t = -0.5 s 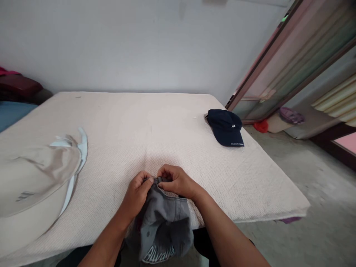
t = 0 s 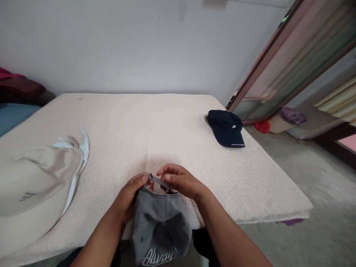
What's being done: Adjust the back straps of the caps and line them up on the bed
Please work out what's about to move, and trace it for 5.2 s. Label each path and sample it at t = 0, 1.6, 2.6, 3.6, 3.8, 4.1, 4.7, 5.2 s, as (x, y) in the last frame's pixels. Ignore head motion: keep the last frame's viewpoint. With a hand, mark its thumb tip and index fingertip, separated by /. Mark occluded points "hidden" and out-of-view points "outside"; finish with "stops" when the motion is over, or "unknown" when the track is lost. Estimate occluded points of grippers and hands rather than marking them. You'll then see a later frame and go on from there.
gray cap with Always lettering: (162, 226) (153, 168) hidden (199, 128) stops
beige cap: (34, 190) (34, 190) (34, 190) (34, 190) (34, 190) (34, 190) outside outside
left hand: (148, 175)/(148, 181) (117, 163)/(120, 156) (141, 168)/(142, 166) (71, 186)/(66, 187) outside outside outside (6, 221)/outside
right hand: (164, 179)/(160, 176) (190, 168)/(185, 165) unknown

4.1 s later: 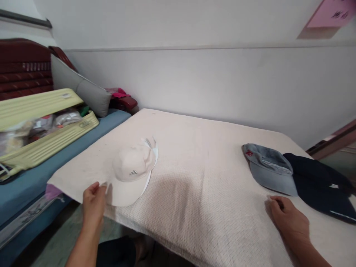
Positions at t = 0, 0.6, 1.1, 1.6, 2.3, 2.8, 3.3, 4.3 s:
beige cap: (129, 173) (130, 173) (135, 171) (138, 170) (143, 164) (192, 180) (234, 238) (222, 257)
left hand: (107, 182)/(101, 181) (111, 182)/(108, 183) (119, 181)/(112, 183) (128, 182)/(115, 179) (129, 169)/(127, 174) (176, 184)/(174, 181) (215, 242)/(220, 229) (223, 213)/(222, 212)
right hand: (271, 200)/(271, 199) (272, 199)/(271, 199) (271, 199)/(271, 199) (271, 199)/(271, 199) (271, 199)/(271, 199) (272, 199)/(271, 197) (266, 219)/(251, 211) (254, 200)/(245, 203)

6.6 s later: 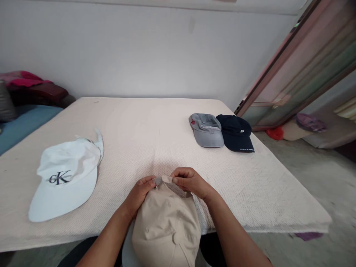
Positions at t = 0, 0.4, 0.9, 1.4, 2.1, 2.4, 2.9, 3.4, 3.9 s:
left hand: (159, 180)/(159, 181) (160, 182)/(160, 183) (163, 185)/(166, 186) (162, 184)/(163, 188) (164, 185)/(167, 186) (164, 185)/(166, 188) (164, 185)/(169, 188) (165, 185)/(168, 190) (163, 185)/(170, 187)
right hand: (173, 179)/(172, 181) (173, 181)/(173, 184) (173, 181)/(173, 184) (171, 183)/(172, 186) (170, 181)/(173, 184) (169, 182)/(172, 186) (168, 184)/(172, 186) (167, 180)/(170, 186) (167, 183)/(166, 180)

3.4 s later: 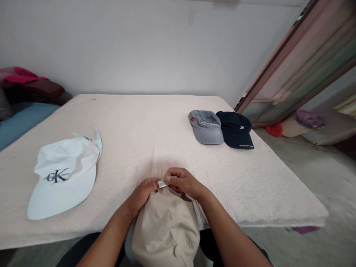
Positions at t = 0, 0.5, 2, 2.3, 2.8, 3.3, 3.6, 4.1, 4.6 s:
left hand: (164, 182)/(168, 187) (163, 182)/(169, 184) (166, 189)/(166, 191) (166, 189)/(170, 187) (165, 188)/(169, 190) (161, 184)/(166, 184) (164, 187)/(169, 188) (160, 186)/(163, 187) (159, 188)/(161, 191)
right hand: (166, 178)/(169, 183) (166, 180)/(165, 177) (167, 187)/(165, 183) (166, 186)/(163, 182) (165, 188)/(162, 183) (167, 184)/(164, 183) (165, 188)/(162, 183) stops

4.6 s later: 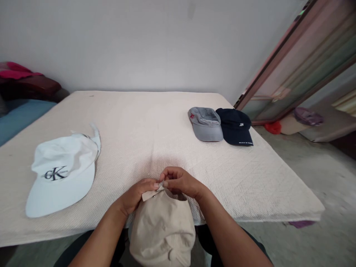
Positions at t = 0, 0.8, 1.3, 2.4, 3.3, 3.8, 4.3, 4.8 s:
beige cap: (162, 226) (170, 197) (141, 167) (179, 118) (173, 120) stops
white CK cap: (61, 174) (61, 174) (61, 174) (61, 174) (61, 174) (54, 176) (115, 172) (159, 168)
light blue cap: hidden hidden hidden hidden hidden hidden (94, 184) (108, 162)
left hand: (159, 185)/(161, 188) (158, 179)/(161, 176) (113, 157)/(113, 145) (131, 163)/(131, 161) (98, 166)/(99, 167) (78, 170)/(82, 172) (55, 172)/(57, 170) (129, 169)/(125, 160)
right hand: (163, 184)/(162, 181) (187, 152)/(187, 153) (175, 178)/(168, 175) (184, 131)/(188, 132) (134, 157)/(135, 159) (79, 169)/(83, 173) (141, 167)/(142, 165) (183, 159)/(179, 153)

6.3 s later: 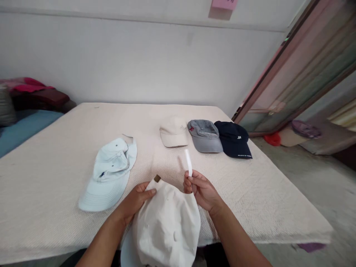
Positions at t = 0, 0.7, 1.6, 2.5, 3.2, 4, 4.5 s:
white CK cap: (166, 225) (167, 232) (166, 236) (168, 239) (170, 242) stops
left hand: (158, 191)/(162, 187) (158, 188)/(157, 184) (157, 189)/(157, 192) (163, 191)/(163, 194) (165, 194)/(164, 199) (166, 201)/(167, 196) (166, 196)/(165, 201)
right hand: (189, 177)/(187, 177) (185, 172)/(182, 179) (172, 190)/(173, 198) (171, 193)/(171, 196) (168, 195)/(166, 192) (171, 197)/(166, 190) (164, 196)/(163, 192)

